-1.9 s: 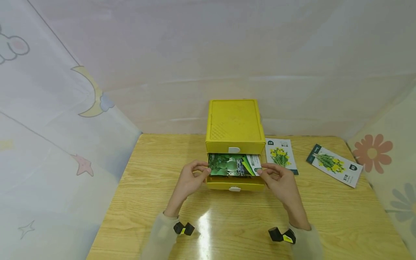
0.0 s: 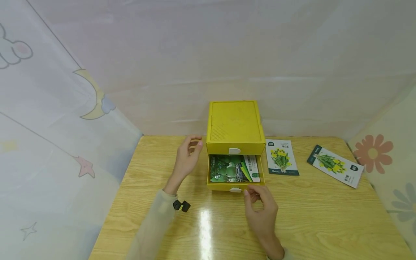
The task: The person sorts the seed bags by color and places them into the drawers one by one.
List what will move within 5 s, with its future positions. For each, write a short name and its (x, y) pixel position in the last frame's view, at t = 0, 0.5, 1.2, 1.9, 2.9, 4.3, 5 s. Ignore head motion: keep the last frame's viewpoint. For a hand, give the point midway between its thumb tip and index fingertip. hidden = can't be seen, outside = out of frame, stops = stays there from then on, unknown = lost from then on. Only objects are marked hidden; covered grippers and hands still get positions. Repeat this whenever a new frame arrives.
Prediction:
yellow drawer with white handle: (236, 186) (236, 186) (234, 185) (235, 184) (235, 175) (235, 161) (235, 159)
left hand: (206, 141) (212, 133) stops
right hand: (251, 192) (245, 192) (238, 191) (235, 190) (235, 180) (239, 165) (239, 164)

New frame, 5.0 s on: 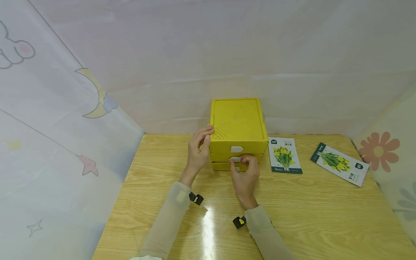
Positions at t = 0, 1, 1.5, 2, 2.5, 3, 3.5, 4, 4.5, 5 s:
yellow drawer with white handle: (236, 167) (236, 167) (235, 167) (236, 166) (236, 167) (236, 170) (235, 173) (235, 176) (235, 179) (236, 182)
right hand: (241, 162) (240, 167) (238, 169) (237, 169) (238, 170) (238, 173) (238, 177) (238, 183) (238, 187) (239, 193)

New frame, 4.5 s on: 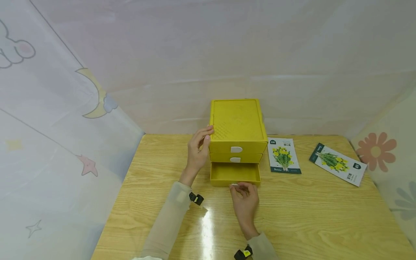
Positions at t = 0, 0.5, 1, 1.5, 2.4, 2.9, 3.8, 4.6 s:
yellow drawer with white handle: (235, 179) (235, 181) (235, 183) (236, 184) (242, 189) stops
left hand: (215, 134) (215, 134) (215, 134) (215, 134) (215, 135) (215, 135) (212, 143) (224, 160)
right hand: (238, 187) (238, 192) (239, 197) (239, 199) (244, 201) (260, 197) (284, 181) (294, 176)

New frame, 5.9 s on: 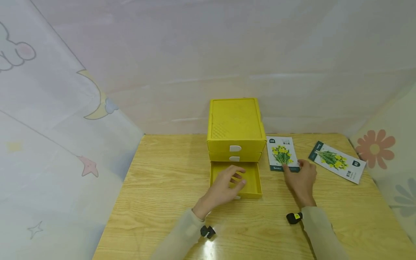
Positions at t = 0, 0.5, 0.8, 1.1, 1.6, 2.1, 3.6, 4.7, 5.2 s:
white seed packet with yellow flowers: (282, 154) (282, 153) (282, 153) (282, 154) (287, 155) (292, 158) (307, 180) (311, 190) (309, 188)
left hand: (251, 178) (255, 178) (259, 177) (260, 178) (271, 177) (284, 171) (288, 166) (290, 177) (288, 177)
right hand: (297, 163) (299, 163) (299, 165) (300, 166) (310, 165) (317, 165) (337, 186) (342, 189) (345, 192)

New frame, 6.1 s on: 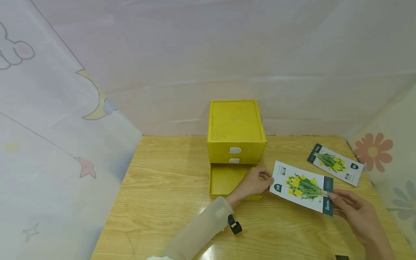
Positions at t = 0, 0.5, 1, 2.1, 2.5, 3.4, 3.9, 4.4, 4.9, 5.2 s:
white seed packet with yellow flowers: (302, 188) (296, 188) (288, 186) (265, 186) (258, 185) (244, 183) (239, 180) (235, 179) (234, 175) (235, 174)
left hand: (279, 181) (272, 182) (265, 182) (245, 184) (238, 184) (224, 182) (220, 181) (218, 181) (218, 177) (218, 177)
right hand: (336, 195) (328, 192) (319, 191) (296, 188) (289, 187) (273, 187) (267, 185) (263, 183) (262, 179) (263, 179)

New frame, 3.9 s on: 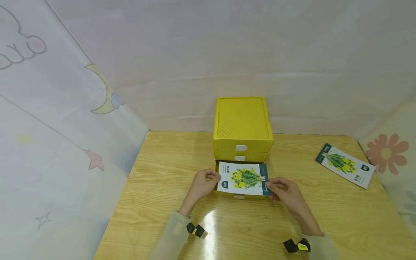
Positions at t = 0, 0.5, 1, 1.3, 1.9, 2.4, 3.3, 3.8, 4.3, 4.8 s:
white seed packet with yellow flowers: (244, 178) (240, 177) (240, 173) stops
left hand: (225, 178) (223, 179) (222, 175) (222, 175) (222, 176) (222, 176) (222, 175) (227, 174) (237, 174) (247, 175)
right hand: (273, 185) (269, 182) (268, 178) (268, 178) (266, 180) (265, 178) (266, 177) (271, 174) (287, 172) (307, 172)

